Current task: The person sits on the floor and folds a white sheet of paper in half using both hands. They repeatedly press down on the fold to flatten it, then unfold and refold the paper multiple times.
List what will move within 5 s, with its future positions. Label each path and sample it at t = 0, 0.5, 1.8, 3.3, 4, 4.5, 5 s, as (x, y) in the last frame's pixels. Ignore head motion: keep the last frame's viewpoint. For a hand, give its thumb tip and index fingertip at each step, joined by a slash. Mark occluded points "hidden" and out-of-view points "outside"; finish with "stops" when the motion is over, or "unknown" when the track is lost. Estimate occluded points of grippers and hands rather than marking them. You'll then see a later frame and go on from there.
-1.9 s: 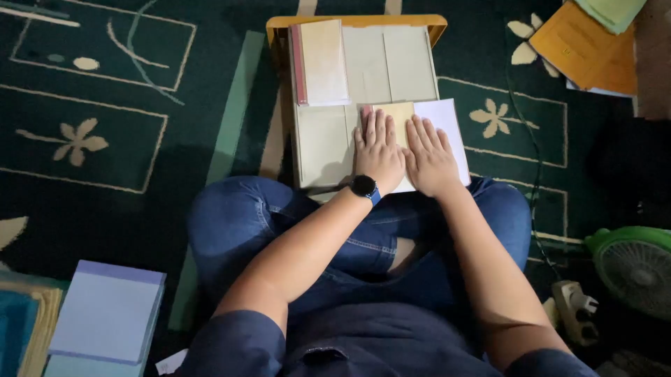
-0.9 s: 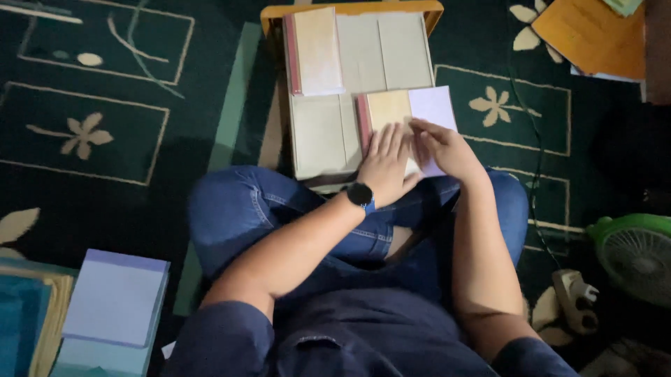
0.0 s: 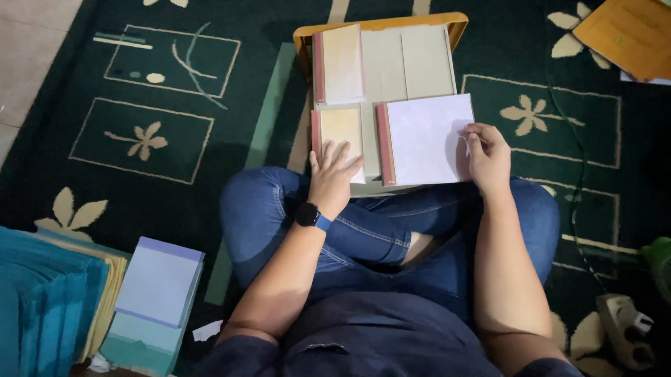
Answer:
white and cream paper sheet with red edge: (426, 140) (429, 140) (414, 135) (402, 137) stops
left hand: (347, 177)/(365, 158) (394, 181)/(390, 147) (406, 139)/(412, 116) (417, 150)/(411, 126) (412, 149)/(406, 124) stops
right hand: (473, 135)/(465, 131) (479, 134)/(473, 131) (434, 150)/(429, 153) (419, 144)/(422, 117) (413, 134)/(418, 107) stops

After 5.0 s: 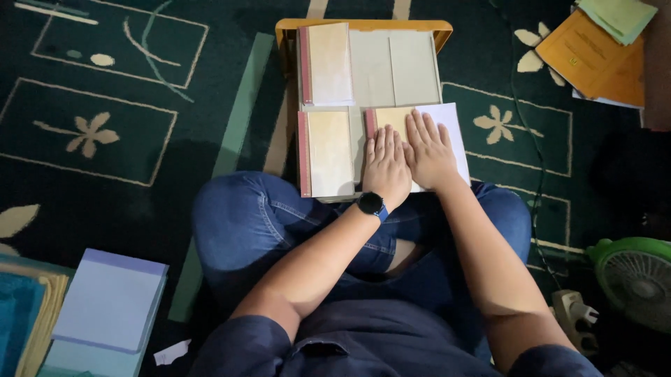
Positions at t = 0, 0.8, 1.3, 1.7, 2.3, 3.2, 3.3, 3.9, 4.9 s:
white and cream paper sheet with red edge: (393, 148) (392, 145) (393, 149) (383, 154) (325, 145) (324, 151) stops
white and cream paper sheet with red edge: hidden hidden (456, 149) (456, 149) (456, 149) (456, 149) (456, 149) (438, 153) (440, 135)
left hand: (402, 160)/(397, 132) (401, 161)/(396, 131) (410, 195)/(406, 155) (384, 192)/(391, 171) (318, 180)/(325, 153) (327, 192)/(332, 163) (328, 191)/(334, 163) (400, 203)/(411, 169) (418, 186)/(424, 164)
right hand: (402, 145)/(408, 119) (418, 130)/(429, 111) (461, 129)/(462, 120) (433, 137)/(463, 115) (435, 137)/(463, 116) (437, 135)/(462, 117) (437, 134)/(462, 117) (436, 137)/(461, 118) (465, 144)/(452, 140)

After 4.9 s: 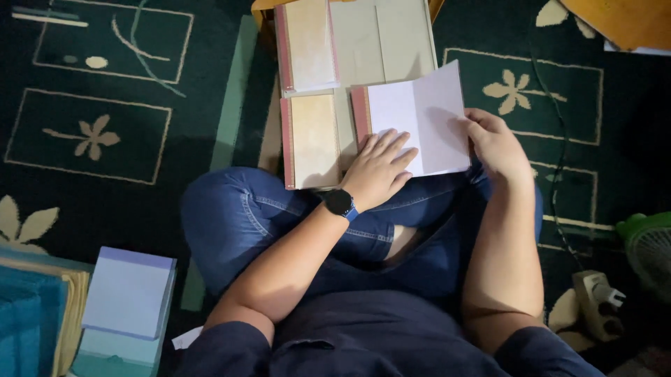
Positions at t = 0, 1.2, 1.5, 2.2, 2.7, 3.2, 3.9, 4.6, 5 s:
white and cream paper sheet with red edge: (413, 126) (375, 137) (377, 139) (380, 139) (381, 138) (382, 137) (387, 133) (390, 137) (388, 139)
left hand: (412, 173)/(418, 149) (393, 158)/(391, 129) (393, 158)/(388, 127) (392, 158)/(387, 126) (392, 158)/(387, 126) (393, 157)/(386, 125) (409, 145)/(397, 117) (409, 173)/(406, 136) (395, 190)/(397, 155)
right hand: (462, 125)/(450, 120) (413, 148)/(404, 126) (401, 130)/(399, 99) (395, 128)/(400, 97) (393, 125)/(402, 94) (397, 147)/(405, 115) (419, 169)/(420, 137) (419, 168)/(422, 136) (431, 153)/(433, 132)

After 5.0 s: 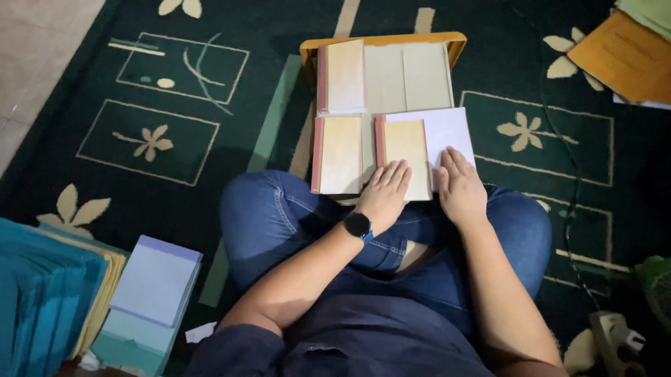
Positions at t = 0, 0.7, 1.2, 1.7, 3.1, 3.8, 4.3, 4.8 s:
white and cream paper sheet with red edge: (404, 157) (339, 153) stops
white and cream paper sheet with red edge: (448, 136) (448, 136) (431, 129) (424, 129) (384, 125) (383, 136) (377, 140) (377, 142)
left hand: (407, 201)/(411, 170) (354, 200)/(355, 159) (432, 175)/(432, 145) (432, 174)/(432, 145) (404, 160)/(405, 115) (412, 159)/(407, 134) stops
right hand: (441, 169)/(444, 152) (442, 170)/(445, 151) (447, 173)/(450, 153) (467, 164)/(477, 148) (426, 168)/(424, 155) (426, 148)/(418, 125) (429, 158)/(418, 133) (426, 153)/(415, 127)

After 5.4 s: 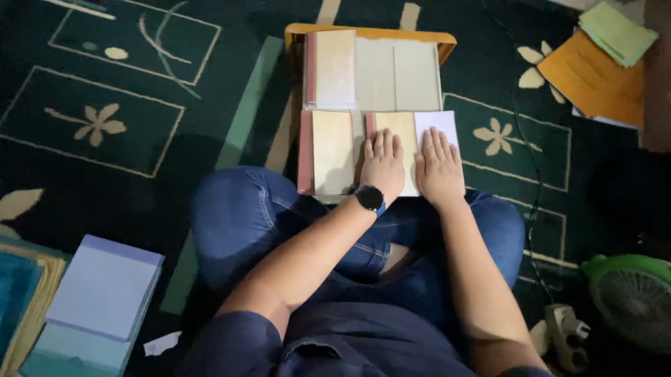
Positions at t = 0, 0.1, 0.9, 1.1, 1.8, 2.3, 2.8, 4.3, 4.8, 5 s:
white and cream paper sheet with red edge: (392, 152) (391, 151) (390, 151) (391, 153) (393, 154) (377, 172) (332, 152) stops
white and cream paper sheet with red edge: hidden hidden hidden hidden hidden (420, 154) (420, 154) (418, 152) (404, 149) (397, 151)
left hand: (400, 161)/(396, 137) (402, 152)/(398, 134) (394, 169)/(398, 143) (394, 169)/(398, 144) (424, 200)/(403, 151) (369, 196)/(385, 165) (343, 194)/(345, 160) (427, 180)/(421, 143) (414, 167)/(417, 140) (399, 146)/(399, 116)
right hand: (417, 157)/(425, 133) (416, 163)/(431, 139) (419, 163)/(419, 139) (408, 148)/(409, 122) (425, 160)/(417, 141) (430, 162)/(419, 147) (425, 163)/(420, 148) (450, 160)/(468, 140) (423, 164)/(418, 161) (421, 167)/(417, 165)

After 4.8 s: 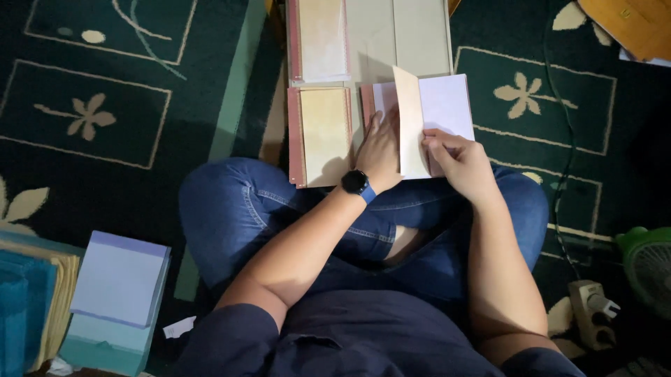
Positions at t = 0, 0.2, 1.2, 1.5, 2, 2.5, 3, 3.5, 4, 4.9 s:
white and cream paper sheet with red edge: (405, 126) (395, 129) (392, 127) (392, 128) (393, 128) (391, 129) (390, 129) (392, 128) (390, 131) (346, 120)
left hand: (416, 146)/(420, 114) (397, 124)/(394, 89) (409, 141)/(402, 107) (403, 141)/(396, 104) (404, 140)/(395, 106) (404, 140)/(396, 106) (406, 136)/(398, 105) (420, 118)/(420, 87) (410, 153)/(405, 119) (348, 165)/(368, 128)
right hand: (426, 143)/(421, 139) (424, 146)/(421, 143) (415, 125)/(405, 93) (420, 134)/(410, 100) (417, 134)/(410, 97) (408, 126)/(409, 94) (424, 144)/(441, 114) (426, 145)/(440, 116) (415, 123)/(417, 93) (439, 142)/(450, 118)

